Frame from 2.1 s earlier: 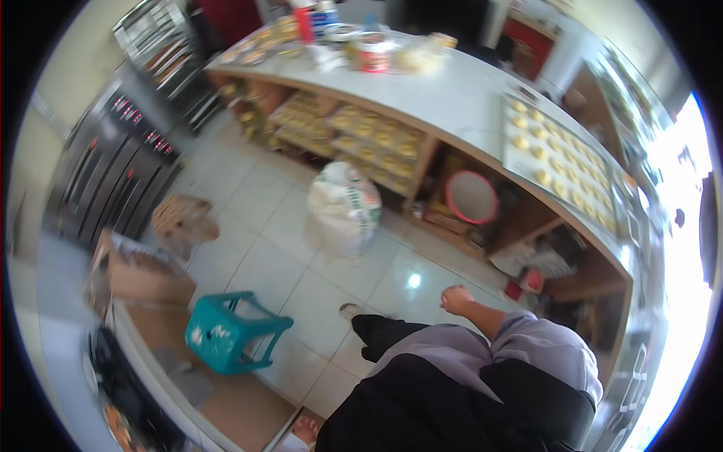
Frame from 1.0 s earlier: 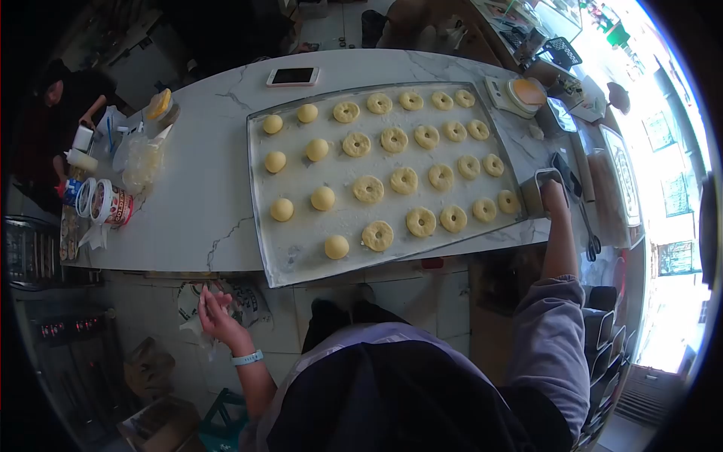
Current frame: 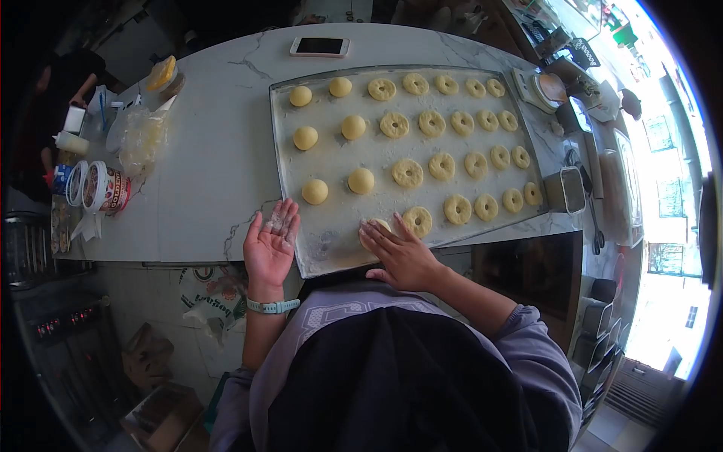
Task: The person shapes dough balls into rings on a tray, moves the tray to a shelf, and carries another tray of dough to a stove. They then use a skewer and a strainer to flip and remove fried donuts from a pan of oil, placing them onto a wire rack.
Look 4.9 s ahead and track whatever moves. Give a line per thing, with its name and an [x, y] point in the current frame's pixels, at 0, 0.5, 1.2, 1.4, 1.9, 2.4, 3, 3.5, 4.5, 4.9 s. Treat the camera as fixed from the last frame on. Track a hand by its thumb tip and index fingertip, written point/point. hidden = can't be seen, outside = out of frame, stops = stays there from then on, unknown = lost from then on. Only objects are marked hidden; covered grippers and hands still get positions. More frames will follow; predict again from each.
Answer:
pale yellow dough piece: [374, 233] [375, 234] [369, 242] [358, 229] [358, 252] [299, 295] [299, 325] [336, 307] [403, 247] [379, 248]
left hand: [257, 214]/[281, 202] [260, 232]/[280, 218] [356, 252]/[367, 249] [355, 247]/[360, 237] [356, 281]/[352, 261] [278, 328]/[275, 306] [277, 339]/[283, 325] [319, 318]/[324, 305] [397, 245]/[399, 240] [378, 239]/[381, 239]
right hand: [368, 274]/[367, 232] [399, 247]/[385, 237] [374, 261]/[374, 242] [370, 262]/[366, 244] [366, 276]/[362, 258] [292, 320]/[281, 303] [294, 351]/[286, 335] [341, 325]/[335, 306] [420, 249]/[408, 234] [396, 247]/[386, 230]

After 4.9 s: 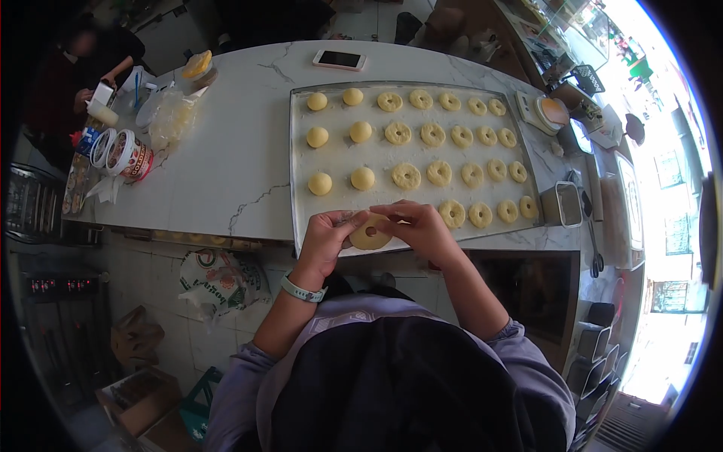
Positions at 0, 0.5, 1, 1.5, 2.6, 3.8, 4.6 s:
pale yellow dough piece: [369, 232] [384, 216] [368, 228] stops
pale yellow dough piece: [363, 179] [363, 179] [363, 179] [363, 179] [364, 176] [348, 190] [344, 175]
left hand: [366, 215]/[370, 220] [332, 197]/[343, 198] [370, 246]/[366, 225] [384, 260]/[376, 229] [272, 200]/[305, 191] [341, 193]/[350, 192] [342, 176]/[347, 175]
right hand: [381, 224]/[375, 210] [380, 221]/[378, 210] [553, 178]/[557, 176] [557, 207]/[556, 207] [351, 206]/[352, 173] [352, 207]/[356, 186] [355, 205]/[353, 180]

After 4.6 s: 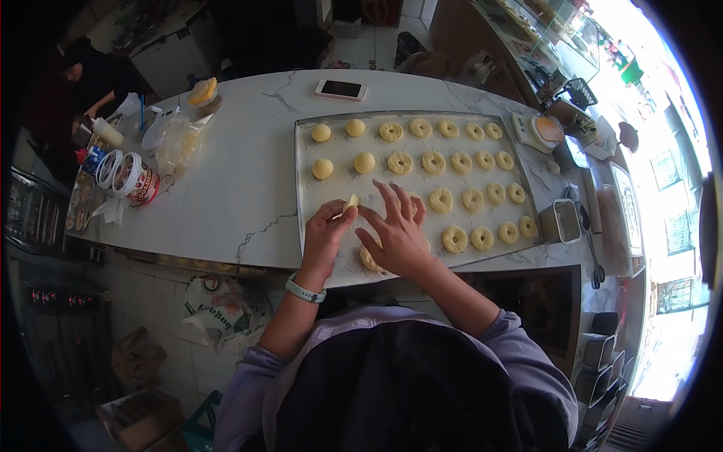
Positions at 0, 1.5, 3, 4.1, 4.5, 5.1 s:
pale yellow dough piece: [350, 206] [367, 222] [384, 203] [368, 207] stops
left hand: [349, 208]/[354, 207] [357, 219]/[360, 211] [319, 213]/[324, 209] [372, 203]/[372, 194] [362, 225]/[360, 217] [300, 180]/[338, 173]
right hand: [362, 235]/[360, 211] [382, 218]/[386, 182] [379, 207]/[377, 191] [575, 214]/[575, 213] [558, 223]/[559, 223] [365, 181]/[368, 152]

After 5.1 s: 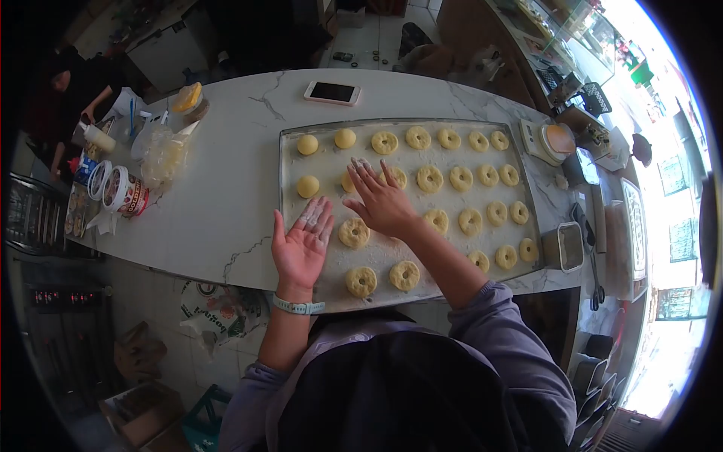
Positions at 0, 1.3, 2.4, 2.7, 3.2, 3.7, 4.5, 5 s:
pale yellow dough piece: [350, 181] [346, 183] [424, 259] [399, 268] [329, 276] [321, 283] [359, 266] [382, 261]
left hand: [277, 211]/[319, 200] [299, 220]/[318, 216] [423, 268]/[422, 253] [390, 268]/[386, 248] [317, 268]/[322, 254] [307, 271]/[315, 259] [350, 251]/[357, 247] [372, 240]/[376, 239]
right hand: [349, 208]/[354, 174] [349, 195]/[351, 179] [442, 268]/[443, 249] [415, 272]/[409, 252] [347, 277]/[342, 258] [331, 284]/[333, 257] [373, 265]/[364, 243] [393, 253]/[386, 238]

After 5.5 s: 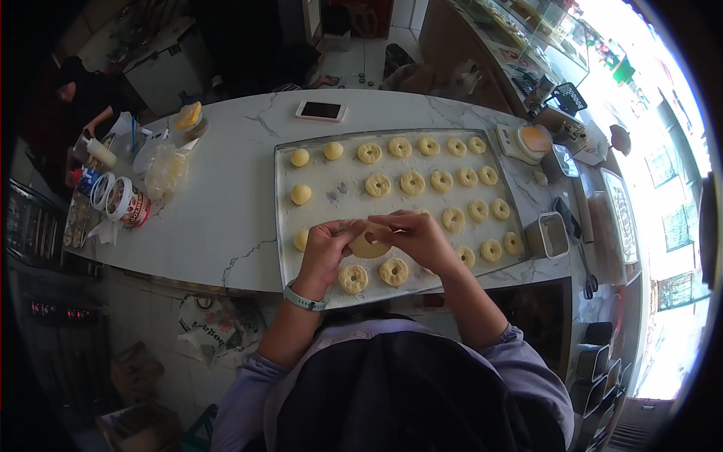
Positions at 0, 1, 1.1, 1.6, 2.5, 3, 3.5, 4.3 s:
pale yellow dough piece: [369, 240] [359, 229] [354, 231] [362, 238] [361, 208] [340, 192] stops
left hand: [360, 223]/[366, 227] [348, 224]/[353, 221] [344, 221]/[349, 220] [352, 221]/[357, 224] [310, 206]/[321, 198] [300, 214]/[306, 210] [353, 206]/[346, 183] [251, 209]/[284, 197]
right hand: [383, 235]/[375, 217] [365, 224]/[359, 208] [367, 224]/[359, 211] [368, 231]/[357, 218] [363, 202]/[356, 199] [408, 165]/[409, 155] [544, 237]/[547, 235] [323, 165]/[327, 142]

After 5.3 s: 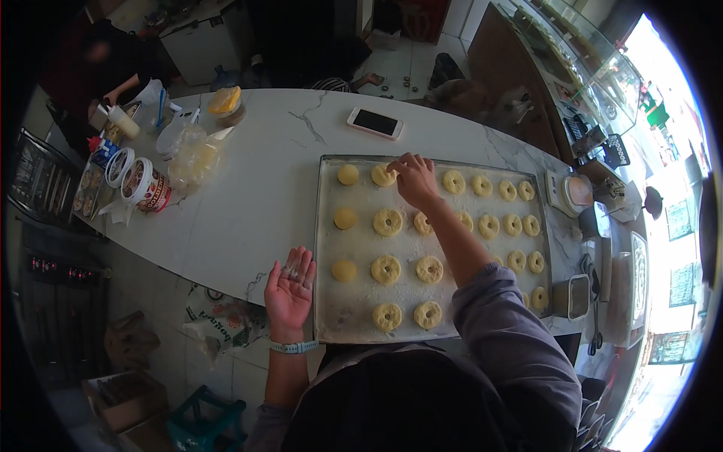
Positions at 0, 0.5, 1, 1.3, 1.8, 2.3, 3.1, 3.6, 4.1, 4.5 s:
pale yellow dough piece: [383, 175] [384, 173] [366, 262] [348, 271] [332, 293] [300, 308] [305, 318] [323, 321] [373, 302] [398, 270]
left hand: [276, 263]/[295, 250] [286, 266]/[303, 254] [353, 264]/[359, 260] [348, 264]/[355, 262] [327, 295]/[327, 282] [292, 308]/[297, 293] [291, 315]/[299, 303] [309, 310]/[318, 302] [366, 285]/[371, 284] [395, 254]/[397, 259]
right hand: [400, 176]/[391, 171] [389, 184]/[388, 176] [362, 277]/[364, 259] [353, 302]/[356, 278] [342, 297]/[346, 277] [317, 315]/[313, 295] [319, 322]/[318, 305] [333, 325]/[331, 306] [384, 299]/[379, 281] [409, 265]/[408, 244]

